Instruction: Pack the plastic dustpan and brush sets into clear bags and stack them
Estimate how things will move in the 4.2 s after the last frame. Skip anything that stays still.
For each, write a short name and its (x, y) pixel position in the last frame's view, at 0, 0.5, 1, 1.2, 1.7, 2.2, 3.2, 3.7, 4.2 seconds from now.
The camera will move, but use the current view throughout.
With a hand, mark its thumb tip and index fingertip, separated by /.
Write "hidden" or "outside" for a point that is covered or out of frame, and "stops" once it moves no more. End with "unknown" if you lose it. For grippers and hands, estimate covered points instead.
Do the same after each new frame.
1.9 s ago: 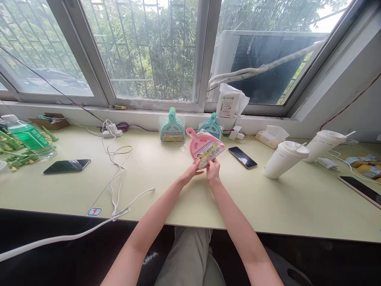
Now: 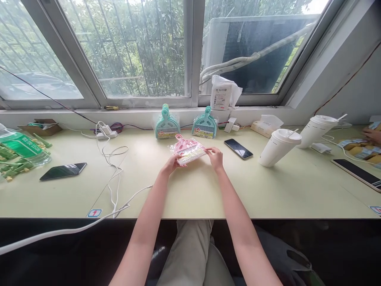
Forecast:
pink dustpan and brush set in clear bag: (188, 149) (191, 153) (189, 147) (181, 144) (167, 130) stops
left hand: (183, 157)/(186, 155) (186, 159)/(189, 156) (180, 156)/(179, 154) (172, 154)/(171, 154) (161, 140)/(159, 138) (157, 139)/(154, 135) (159, 134)/(150, 129) (143, 132)/(139, 130) (153, 147)/(153, 145)
right hand: (205, 150)/(204, 151) (203, 153)/(206, 148) (200, 154)/(203, 149) (192, 151)/(193, 148) (180, 135)/(179, 133) (177, 134)/(178, 129) (178, 130)/(184, 123) (210, 129)/(216, 130) (209, 135)/(214, 134)

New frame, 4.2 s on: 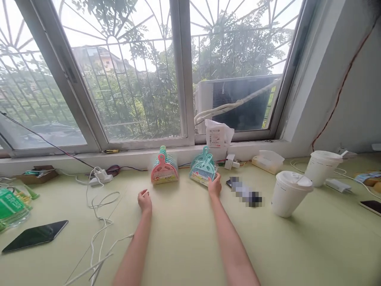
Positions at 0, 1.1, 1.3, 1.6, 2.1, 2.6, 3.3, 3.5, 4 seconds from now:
teal plastic dustpan: (203, 168) (193, 198) (200, 205) (202, 207) (200, 208) (201, 211) (202, 205) (197, 204) (187, 207)
small teal hand brush: (203, 170) (195, 199) (203, 206) (204, 208) (203, 209) (203, 211) (204, 205) (199, 205) (188, 210)
colorful paper label card: (201, 178) (203, 204) (210, 209) (211, 212) (209, 211) (209, 211) (208, 207) (203, 209) (210, 205)
clear plastic bag: (203, 168) (191, 197) (199, 204) (199, 205) (187, 199) (161, 192) (137, 213) stops
right hand: (211, 176)/(216, 173) (207, 208)/(207, 203) (210, 209)/(213, 207) (210, 211)/(214, 205) (211, 213)/(212, 206) (212, 214)/(213, 205) (210, 208)/(213, 205) (205, 212)/(208, 206) (211, 210)/(209, 211)

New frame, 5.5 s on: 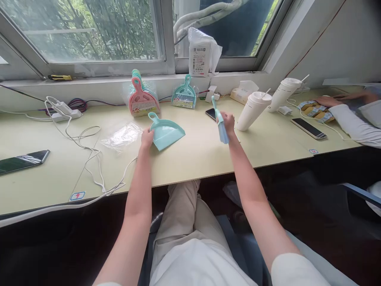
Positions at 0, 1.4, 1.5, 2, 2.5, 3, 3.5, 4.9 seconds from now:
teal plastic dustpan: (166, 133) (189, 143) (189, 143) (190, 142) (181, 134) (177, 130) (175, 131) (168, 124)
small teal hand brush: (221, 124) (188, 140) (188, 140) (190, 140) (178, 135) (177, 132) (176, 133) (169, 127)
colorful paper label card: hidden (231, 130) (231, 130) (231, 130) (231, 130) (224, 128) (205, 149) (174, 124)
left hand: (154, 128)/(157, 129) (172, 140)/(172, 128) (173, 141)/(175, 130) (173, 139)/(179, 137) (172, 128)/(176, 126) (172, 130)/(172, 127) (170, 131)/(170, 129) (165, 126)/(166, 125)
right hand: (219, 113)/(214, 121) (182, 137)/(180, 132) (184, 137)/(181, 132) (185, 138)/(182, 135) (177, 126)/(179, 125) (218, 136)/(215, 131) (206, 146)/(205, 138) (171, 127)/(174, 116)

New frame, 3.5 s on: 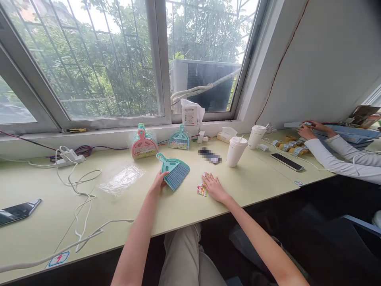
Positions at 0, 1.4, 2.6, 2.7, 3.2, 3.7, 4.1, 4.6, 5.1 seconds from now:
teal plastic dustpan: (174, 172) (168, 166) (169, 164) (171, 165) (174, 166) (177, 167) (180, 164) (182, 166) (183, 168)
small teal hand brush: (175, 173) (168, 168) (171, 165) (172, 166) (175, 166) (178, 167) (181, 164) (184, 166) (184, 168)
colorful paper label card: (203, 188) (174, 166) (175, 168) (177, 168) (178, 169) (181, 170) (183, 167) (186, 168) (186, 170)
clear plastic bag: (121, 180) (121, 180) (121, 180) (121, 180) (121, 180) (121, 180) (155, 168) (155, 173) (154, 178)
left hand: (170, 172)/(169, 170) (166, 168)/(166, 166) (170, 174)/(166, 166) (171, 174)/(167, 167) (173, 175)/(170, 167) (147, 175)/(142, 167) (166, 178)/(170, 180) (145, 176)/(152, 169) (163, 171)/(158, 172)
right hand: (203, 184)/(202, 177) (171, 169)/(173, 159) (180, 167)/(186, 157) (182, 167)/(187, 161) (181, 167)/(180, 167) (183, 168)/(183, 168) (186, 166)/(186, 166) (188, 165)/(188, 165) (189, 168)/(189, 168)

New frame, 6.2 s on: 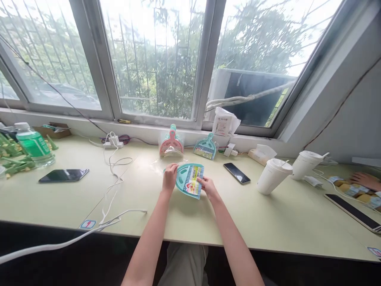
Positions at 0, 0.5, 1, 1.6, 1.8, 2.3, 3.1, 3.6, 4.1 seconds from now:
clear plastic bag: (166, 164) (153, 185) (148, 184) (156, 181) (154, 180) (168, 176) (168, 156) (163, 185) (160, 185)
left hand: (177, 167)/(180, 164) (173, 168)/(172, 165) (162, 175)/(164, 165) (169, 168)/(168, 163) (169, 166)/(167, 162) (181, 168)/(177, 162) (173, 163)/(174, 159) (174, 172)/(168, 168) (171, 173)/(174, 168)

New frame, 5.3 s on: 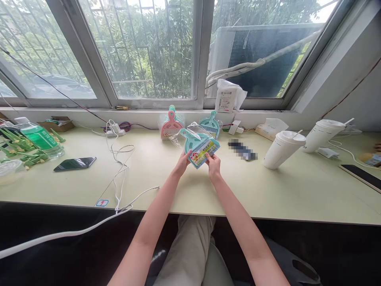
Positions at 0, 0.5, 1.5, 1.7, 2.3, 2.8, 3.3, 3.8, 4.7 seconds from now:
teal plastic dustpan: (199, 147) (204, 146) (204, 144) (205, 144) (203, 144) (203, 144) (203, 145) (189, 145) (202, 148)
small teal hand brush: (201, 148) (205, 148) (205, 146) (206, 146) (204, 145) (204, 146) (204, 146) (189, 146) (202, 149)
colorful paper label card: (204, 153) (209, 153) (209, 151) (209, 151) (207, 151) (206, 151) (205, 153) (192, 151) (201, 155)
clear plastic bag: (192, 140) (198, 141) (203, 142) (205, 143) (203, 144) (204, 146) (203, 147) (190, 147) (202, 149)
left hand: (192, 150)/(194, 147) (203, 158)/(204, 152) (203, 156)/(201, 148) (204, 156)/(201, 148) (201, 155)/(198, 148) (201, 155)/(197, 149) (201, 155)/(197, 148) (185, 151)/(181, 147) (194, 154)/(192, 148)
right hand: (206, 152)/(205, 152) (210, 151)/(211, 151) (211, 151)/(211, 150) (211, 151)/(211, 149) (209, 151)/(210, 149) (210, 152)/(210, 151) (210, 151)/(209, 151) (207, 157)/(210, 145) (211, 154)/(214, 152)

